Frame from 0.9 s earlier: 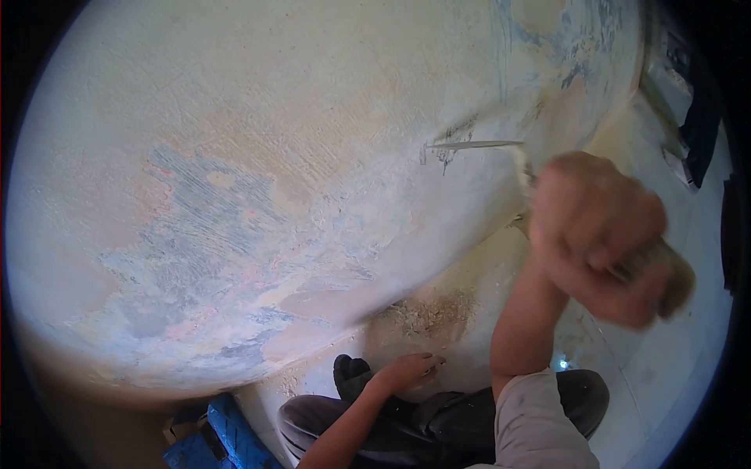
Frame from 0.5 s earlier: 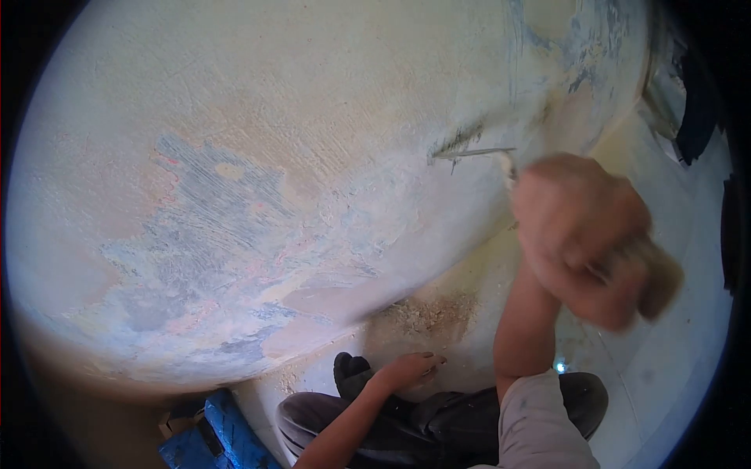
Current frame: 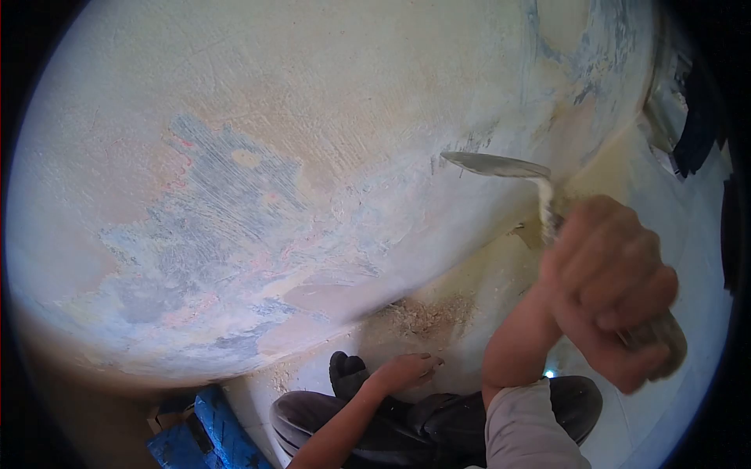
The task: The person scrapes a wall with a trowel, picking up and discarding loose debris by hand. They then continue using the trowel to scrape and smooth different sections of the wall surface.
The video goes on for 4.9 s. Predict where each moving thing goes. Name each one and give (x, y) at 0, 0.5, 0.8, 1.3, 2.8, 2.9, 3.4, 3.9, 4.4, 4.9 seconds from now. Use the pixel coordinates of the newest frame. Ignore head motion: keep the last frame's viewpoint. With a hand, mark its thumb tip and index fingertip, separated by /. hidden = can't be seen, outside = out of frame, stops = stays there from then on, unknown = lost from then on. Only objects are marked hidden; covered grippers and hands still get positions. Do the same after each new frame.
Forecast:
pointed metal trowel with wooden handle: (544, 190) (540, 194) (489, 181) (496, 185) (507, 176) (538, 189) (522, 193) (487, 204) (513, 225) (484, 224)
right hand: (621, 338)/(588, 294) (628, 382)/(599, 322) (610, 359)/(573, 292) (615, 355)/(583, 301) (634, 300)/(592, 264) (631, 341)/(592, 301) (633, 309)/(585, 288) (613, 317)/(566, 286) (605, 377)/(566, 328) (573, 358)/(537, 313)

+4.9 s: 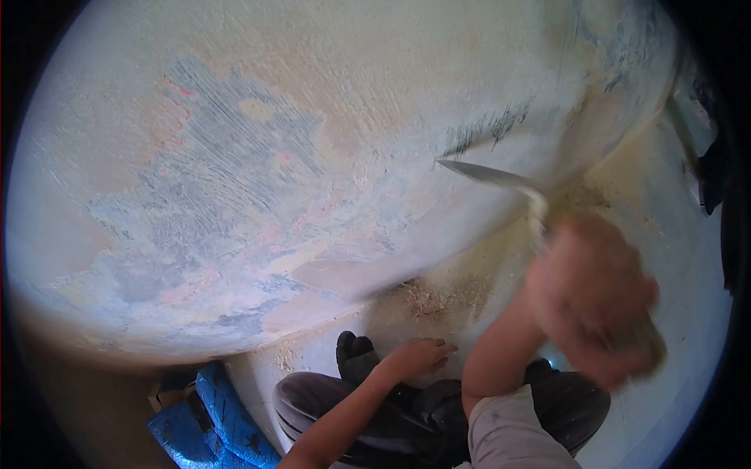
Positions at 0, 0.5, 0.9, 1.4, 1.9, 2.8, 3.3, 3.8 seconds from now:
pointed metal trowel with wooden handle: (537, 203) (523, 194) (528, 208) (535, 189) (565, 198) (555, 212) (529, 203) (498, 193)
right hand: (622, 361)/(587, 308) (632, 359)/(597, 309) (618, 370)/(581, 314) (634, 403)/(604, 338) (669, 365)/(631, 327) (650, 390)/(609, 341) (636, 403)/(592, 346) (645, 381)/(595, 331)

